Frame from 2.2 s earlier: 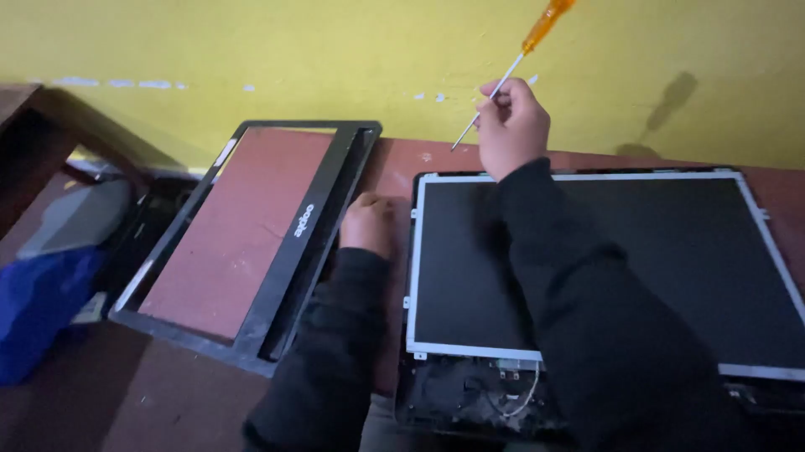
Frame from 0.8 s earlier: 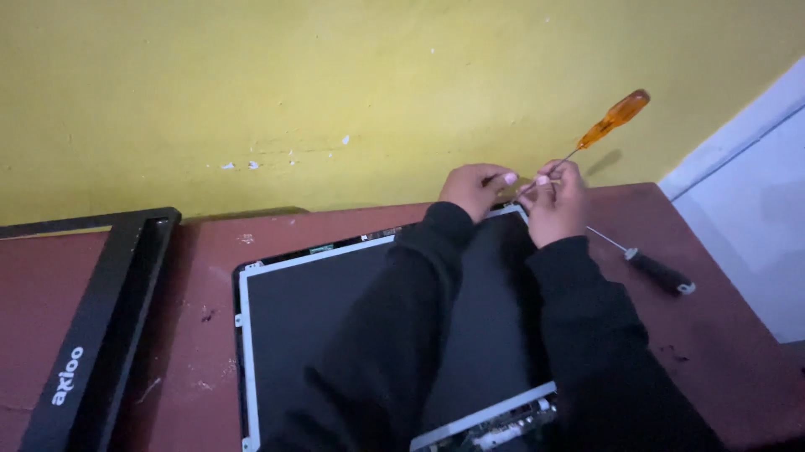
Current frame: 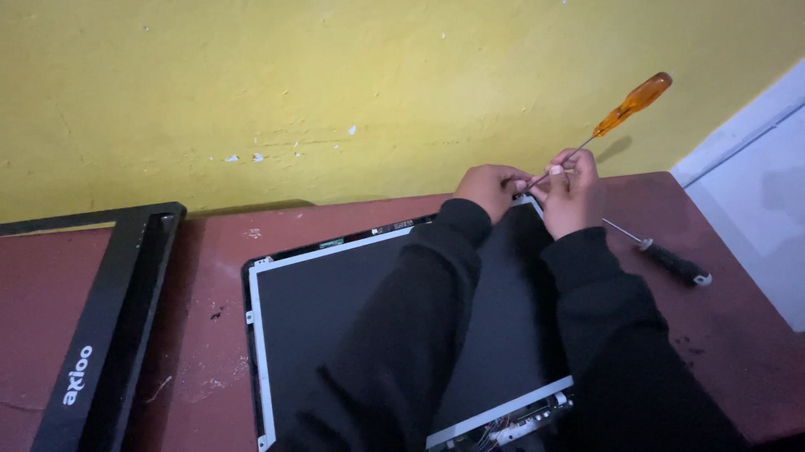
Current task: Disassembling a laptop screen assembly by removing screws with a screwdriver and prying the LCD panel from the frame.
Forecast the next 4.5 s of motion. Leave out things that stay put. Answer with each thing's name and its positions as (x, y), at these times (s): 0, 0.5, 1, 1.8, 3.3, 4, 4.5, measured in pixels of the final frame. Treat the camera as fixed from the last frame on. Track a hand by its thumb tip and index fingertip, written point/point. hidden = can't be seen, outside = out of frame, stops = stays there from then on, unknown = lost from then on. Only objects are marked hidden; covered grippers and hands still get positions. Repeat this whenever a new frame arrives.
orange-handled screwdriver: (596, 134) (575, 128) (572, 108) (548, 117) (564, 113) (580, 117) hidden
left hand: (524, 182)/(528, 180) (527, 185)/(536, 180) (523, 184)/(528, 197) (531, 189)/(520, 182) (534, 183)/(522, 185) (482, 197)/(477, 201) (186, 364)/(193, 355)
right hand: (559, 166)/(557, 162) (543, 172)/(544, 166) (556, 75)/(596, 45) (532, 141)/(530, 132) (553, 145)/(542, 133) (550, 137)/(547, 129) unknown

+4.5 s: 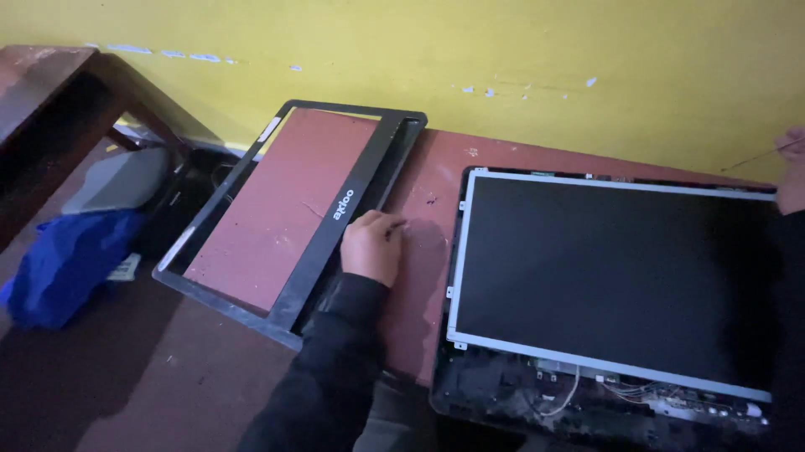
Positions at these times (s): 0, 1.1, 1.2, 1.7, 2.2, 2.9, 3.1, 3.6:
orange-handled screwdriver: hidden (516, 131) (515, 131) (481, 129) (443, 131) (445, 126) (445, 130) (453, 124)
left hand: (401, 224)/(405, 221) (419, 203)/(425, 199) (419, 203)/(425, 198) (441, 202)/(440, 190) (462, 197)/(465, 194) (462, 188)/(449, 185) (469, 191)/(456, 166) (461, 189)/(454, 186)

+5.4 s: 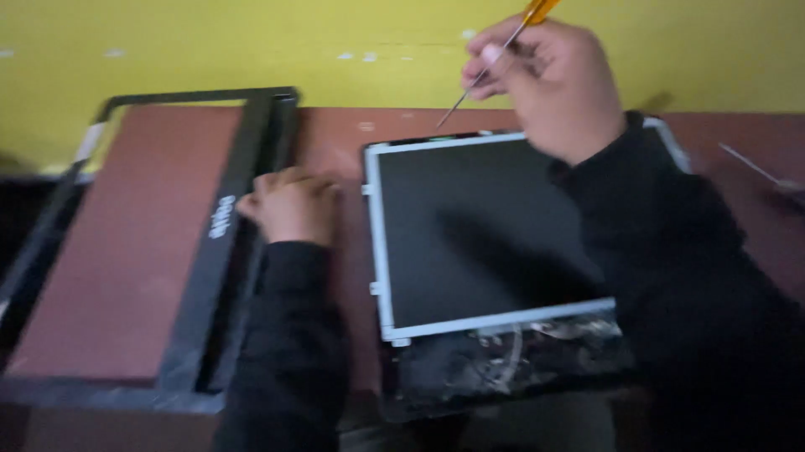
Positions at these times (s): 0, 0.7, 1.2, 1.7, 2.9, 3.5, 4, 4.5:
orange-handled screwdriver: (525, 25) outside outside outside (804, 59) (802, 65) (804, 64) (799, 70)
left hand: (333, 188)/(332, 192) (608, 169)/(612, 163) (671, 114)/(662, 113) (722, 135)/(729, 134) (703, 129)/(704, 139) (711, 134)/(702, 145) (716, 134)/(715, 134) (714, 144)/(693, 129)
right hand: (490, 47)/(477, 58) outside/(803, 94) outside/(783, 113) outside/(781, 108) (778, 66)/outside outside/(784, 54) (766, 83)/(763, 64) (760, 93)/(743, 81)

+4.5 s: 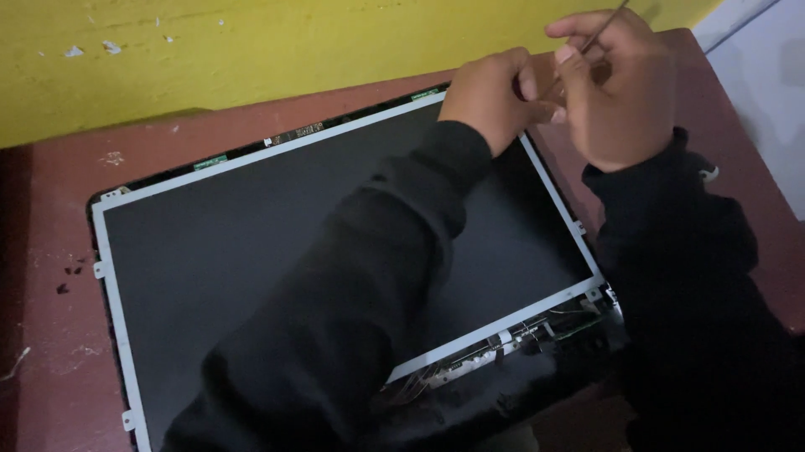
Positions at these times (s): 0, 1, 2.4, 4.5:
orange-handled screwdriver: (616, 13) (662, 9) (554, 61) (718, 130)
left hand: (554, 111)/(522, 99) (527, 111)/(526, 109) (26, 312)/(60, 303) (606, 207)/(593, 219)
right hand: (580, 48)/(559, 35) (597, 42)/(585, 34) (550, 24)/(544, 14) (704, 125)/(751, 45)

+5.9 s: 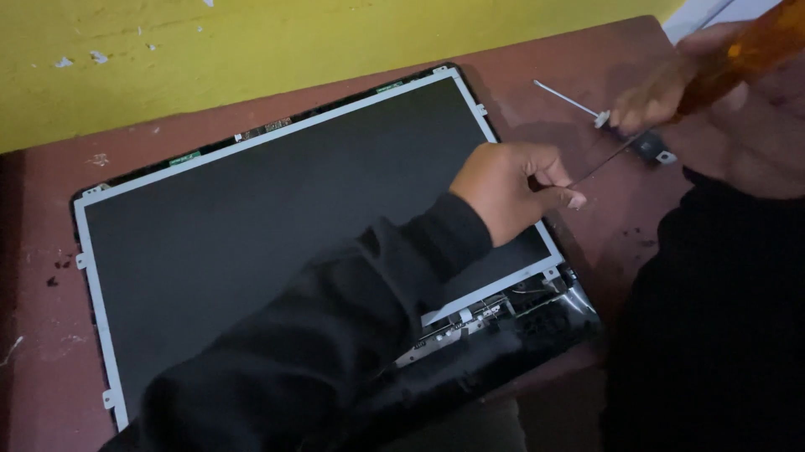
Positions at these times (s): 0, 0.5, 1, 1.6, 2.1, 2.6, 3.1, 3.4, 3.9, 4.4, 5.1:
orange-handled screwdriver: (673, 116) (665, 117) (652, 81) (658, 84) (692, 88) (711, 82) (729, 74) (722, 75) (722, 76) (727, 76) (729, 67)
left hand: (581, 197)/(563, 203) (581, 199)/(562, 202) (582, 185)/(566, 192) (585, 207)/(556, 189) (588, 199)/(553, 187) (548, 206)/(537, 220) (527, 195)/(537, 211) (543, 193)/(542, 207) (564, 206)/(544, 205) (549, 202)/(523, 213) (576, 198)/(546, 198)
right hand: (725, 92)/(659, 70) (699, 74)/(664, 68) (641, 102)/(584, 97) (596, 155)/(568, 138) (610, 156)/(586, 147) (618, 145)/(602, 135) (646, 125)/(632, 109) (645, 118)/(634, 100) (652, 115)/(639, 98) (656, 115)/(640, 96) (664, 107)/(651, 84)

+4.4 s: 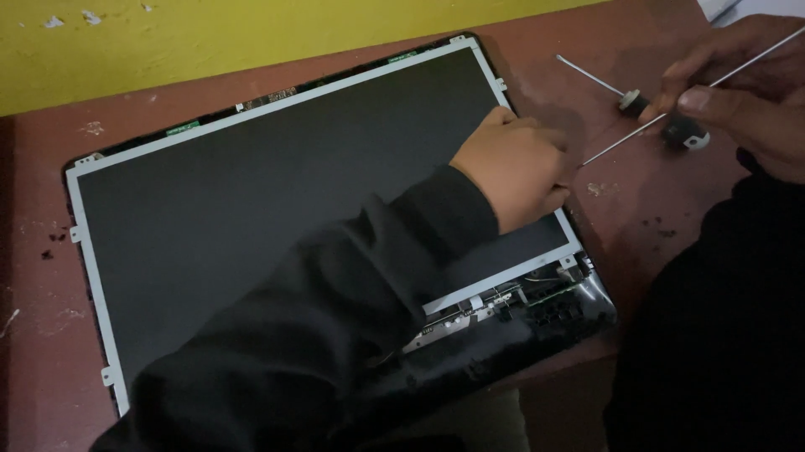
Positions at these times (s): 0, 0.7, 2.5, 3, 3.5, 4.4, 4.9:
orange-handled screwdriver: (770, 51) (772, 42) hidden hidden hidden (746, 196) (739, 195)
left hand: (563, 186)/(536, 197) (593, 182)/(561, 182) (296, 154)/(291, 159) (96, 237)/(83, 231) (91, 224)/(93, 215) (537, 263)/(522, 242) (598, 255)/(598, 256)
right hand: (686, 94)/(671, 72) (696, 85)/(683, 60) unknown

